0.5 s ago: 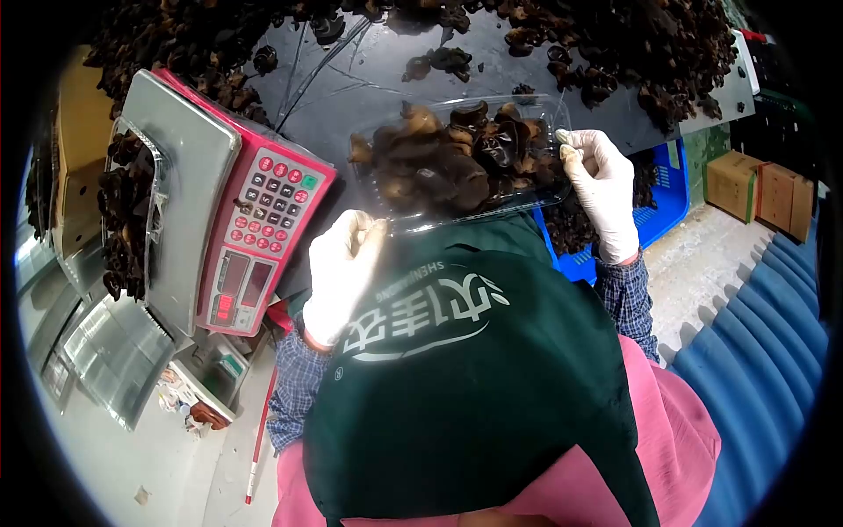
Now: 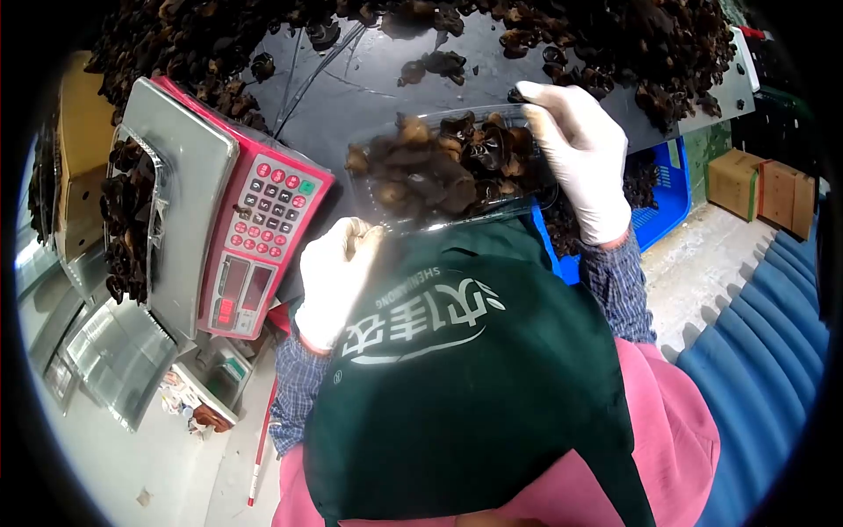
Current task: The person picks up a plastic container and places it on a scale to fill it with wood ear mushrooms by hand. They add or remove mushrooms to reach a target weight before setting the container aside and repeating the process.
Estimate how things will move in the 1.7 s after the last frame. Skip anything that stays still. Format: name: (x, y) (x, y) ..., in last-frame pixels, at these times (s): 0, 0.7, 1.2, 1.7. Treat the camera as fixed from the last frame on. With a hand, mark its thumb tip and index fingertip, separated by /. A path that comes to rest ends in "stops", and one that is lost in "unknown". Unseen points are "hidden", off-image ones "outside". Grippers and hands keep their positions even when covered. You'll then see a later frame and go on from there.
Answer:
brown wood ear mushroom piece: hidden (392, 148) (474, 207) (630, 192)
left hand: (378, 232)/(369, 235) (375, 200)/(369, 177) (441, 243)/(442, 202) (391, 177)/(393, 137)
right hand: (528, 111)/(531, 88) (415, 132)/(387, 115) (529, 216)/(452, 153) (629, 214)/(633, 180)

